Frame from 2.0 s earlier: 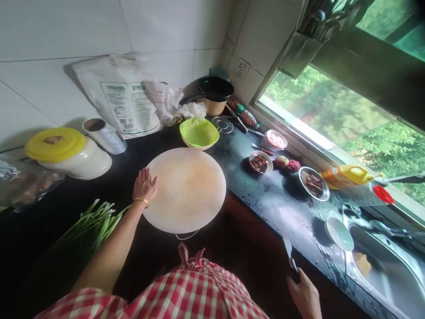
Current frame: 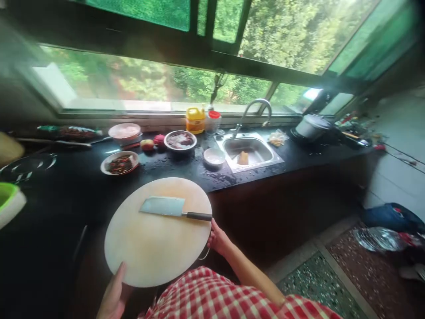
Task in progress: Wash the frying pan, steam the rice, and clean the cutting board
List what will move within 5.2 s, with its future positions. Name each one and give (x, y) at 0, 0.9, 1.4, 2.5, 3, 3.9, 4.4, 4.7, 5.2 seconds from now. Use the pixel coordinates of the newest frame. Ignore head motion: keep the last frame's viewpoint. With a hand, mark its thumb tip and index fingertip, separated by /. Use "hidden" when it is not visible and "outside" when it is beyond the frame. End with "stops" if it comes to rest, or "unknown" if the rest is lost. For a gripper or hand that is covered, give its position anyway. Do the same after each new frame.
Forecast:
round white cutting board: (159, 230) (221, 211) (233, 206) (268, 183) (261, 162) (248, 156) stops
cleaver with black handle: (171, 208) (171, 208) (171, 208) (171, 208) (171, 208) (171, 208) (256, 145) (265, 146) (269, 149)
yellow-brown dish sponge: (244, 158) (244, 158) (244, 158) hidden (232, 130) (239, 146) (238, 145) (247, 149) (235, 149)
left hand: (128, 261)/(129, 255) (219, 222)/(210, 220) (224, 211)/(218, 211) unknown

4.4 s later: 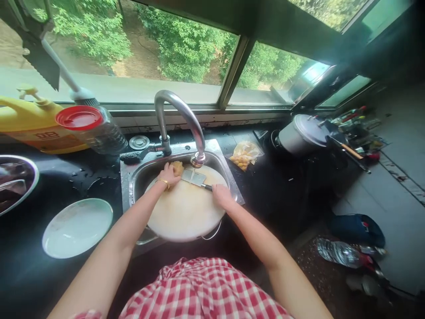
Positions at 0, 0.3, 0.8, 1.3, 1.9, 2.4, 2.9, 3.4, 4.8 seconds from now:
cleaver with black handle: (198, 181) (216, 183) (222, 190) (206, 191) (195, 190) (189, 186) (190, 188) (196, 176) (253, 190)
yellow-brown dish sponge: (177, 168) (189, 179) (170, 178) (187, 174) (176, 180) (194, 180) (166, 178) (193, 179) (195, 190)
left hand: (179, 178)/(174, 170) (181, 189)/(187, 181) (166, 186)/(171, 179) (178, 183)/(185, 176) (178, 186)/(184, 180) (183, 185)/(190, 179) (169, 182)/(171, 178) (184, 184)/(193, 174) (184, 195)/(191, 191)
right hand: (216, 193)/(213, 189) (232, 199)/(230, 198) (240, 214)/(237, 213) (220, 206)/(216, 207) (211, 201)/(208, 201) (206, 195)/(203, 196) (214, 200)/(210, 198) (206, 200)/(206, 195) (237, 220)/(233, 222)

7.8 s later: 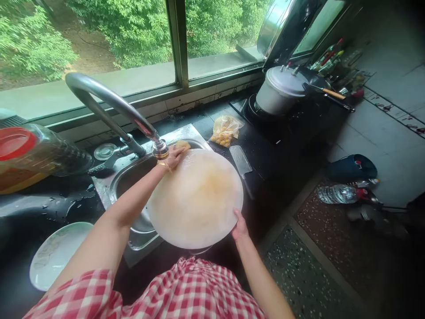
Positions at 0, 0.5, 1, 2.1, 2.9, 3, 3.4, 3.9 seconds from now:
round white cutting board: (195, 198) (199, 196) (194, 199) (189, 207) (193, 207) (191, 208) (193, 211) (194, 215)
yellow-brown dish sponge: hidden (210, 193) (200, 189) (151, 178) (184, 175) (183, 175) (155, 173) (157, 170)
right hand: (234, 209)/(230, 205) (234, 213)/(232, 208) (229, 218)/(228, 212) (226, 223)/(225, 218) (229, 220)/(228, 217) (229, 220)/(228, 217) (232, 224)/(231, 221) (233, 223)/(232, 220)

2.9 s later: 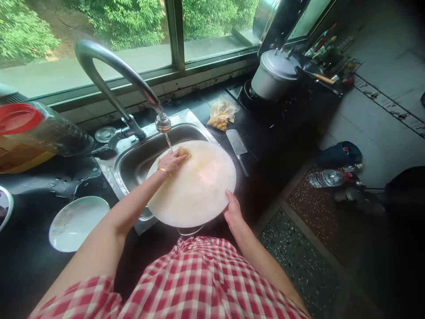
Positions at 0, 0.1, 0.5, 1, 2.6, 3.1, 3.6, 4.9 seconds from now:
round white cutting board: (192, 183) (190, 184) (192, 187) (193, 190) (195, 190) (193, 189) (195, 192) (189, 186)
yellow-brown dish sponge: (183, 154) (183, 153) (152, 148) (151, 142) (217, 151) (198, 141) (198, 129) (229, 180)
left hand: (178, 159)/(184, 153) (183, 166)/(190, 160) (158, 161)/(164, 155) (158, 159)/(163, 153) (202, 164)/(211, 160) (183, 160)/(189, 156) (192, 145)/(196, 142) (220, 186)/(229, 183)
right hand: (226, 191)/(225, 190) (225, 191)/(225, 190) (228, 194)/(227, 192) (229, 193)/(228, 192) (234, 191)/(232, 191) (235, 191)/(232, 191) (236, 192)/(233, 192) (229, 190)/(227, 189)

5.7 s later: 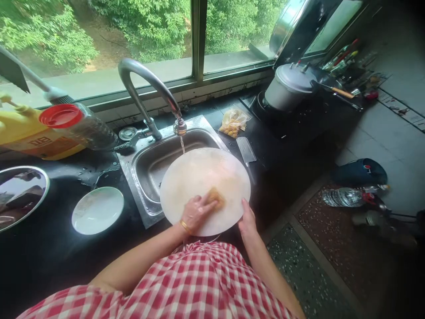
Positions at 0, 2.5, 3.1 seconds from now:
yellow-brown dish sponge: (214, 198) (142, 163) (142, 163)
left hand: (207, 206)/(217, 201) (172, 155)/(160, 148) (185, 158)/(182, 150)
right hand: (242, 199)/(239, 199) (244, 206)/(239, 205) (247, 211)/(242, 209)

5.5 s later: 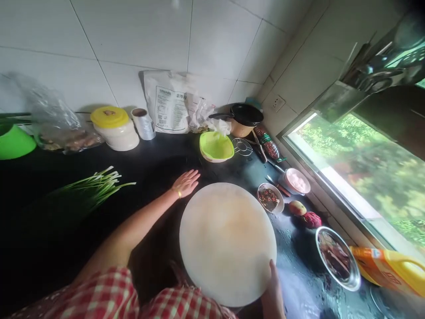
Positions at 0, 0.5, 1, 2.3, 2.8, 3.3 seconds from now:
round white cutting board: (228, 244) (202, 210) (180, 180) hidden hidden hidden
left hand: (196, 185)/(196, 182) (121, 283)/(135, 261) unknown

